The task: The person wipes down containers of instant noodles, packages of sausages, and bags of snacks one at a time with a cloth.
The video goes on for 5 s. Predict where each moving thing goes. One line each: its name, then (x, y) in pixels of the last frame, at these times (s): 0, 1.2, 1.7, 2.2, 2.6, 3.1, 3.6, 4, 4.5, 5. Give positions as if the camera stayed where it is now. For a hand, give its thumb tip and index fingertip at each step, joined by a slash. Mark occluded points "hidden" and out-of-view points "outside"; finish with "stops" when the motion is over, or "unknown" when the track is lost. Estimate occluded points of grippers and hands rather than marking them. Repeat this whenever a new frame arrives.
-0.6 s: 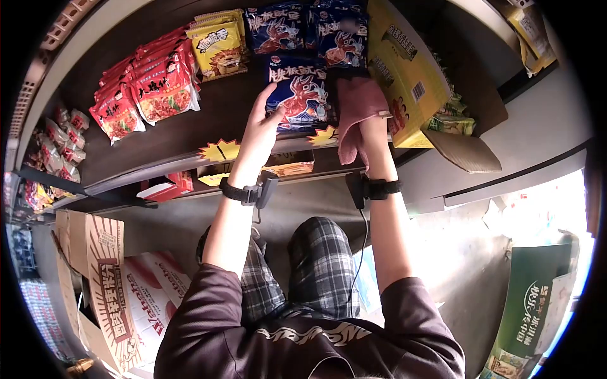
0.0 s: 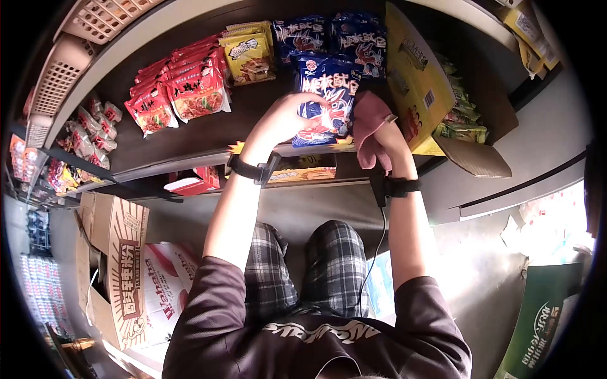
pink cloth: (371, 125) (368, 121) (368, 121) (369, 120) (394, 120) (364, 152) (280, 136) (293, 136) (272, 149) (303, 137)
blue squid snack bag: (324, 99) (308, 49) (302, 47) (293, 49) stops
blue squid snack bag: (362, 51) (362, 51) (362, 51) (365, 48) (350, 48) (352, 115) (288, 82) (302, 82) (292, 93) (294, 107)
left hand: (312, 120)/(324, 105) (292, 47)/(285, 36) (332, 75)/(329, 68) (354, 69)/(356, 67) (330, 66)/(325, 58) (342, 160)/(335, 112) (270, 131)/(293, 106) (310, 156)/(308, 106) (285, 140)/(292, 115) (278, 154)/(306, 135)
right hand: (366, 105)/(357, 100) (353, 116)/(355, 105) (361, 112)/(358, 105) (361, 111)/(359, 103) (383, 113)/(390, 101) (345, 136)/(362, 106) (281, 145)/(268, 117) (302, 125)/(325, 84) (265, 149)/(273, 99) (333, 105)/(356, 81)

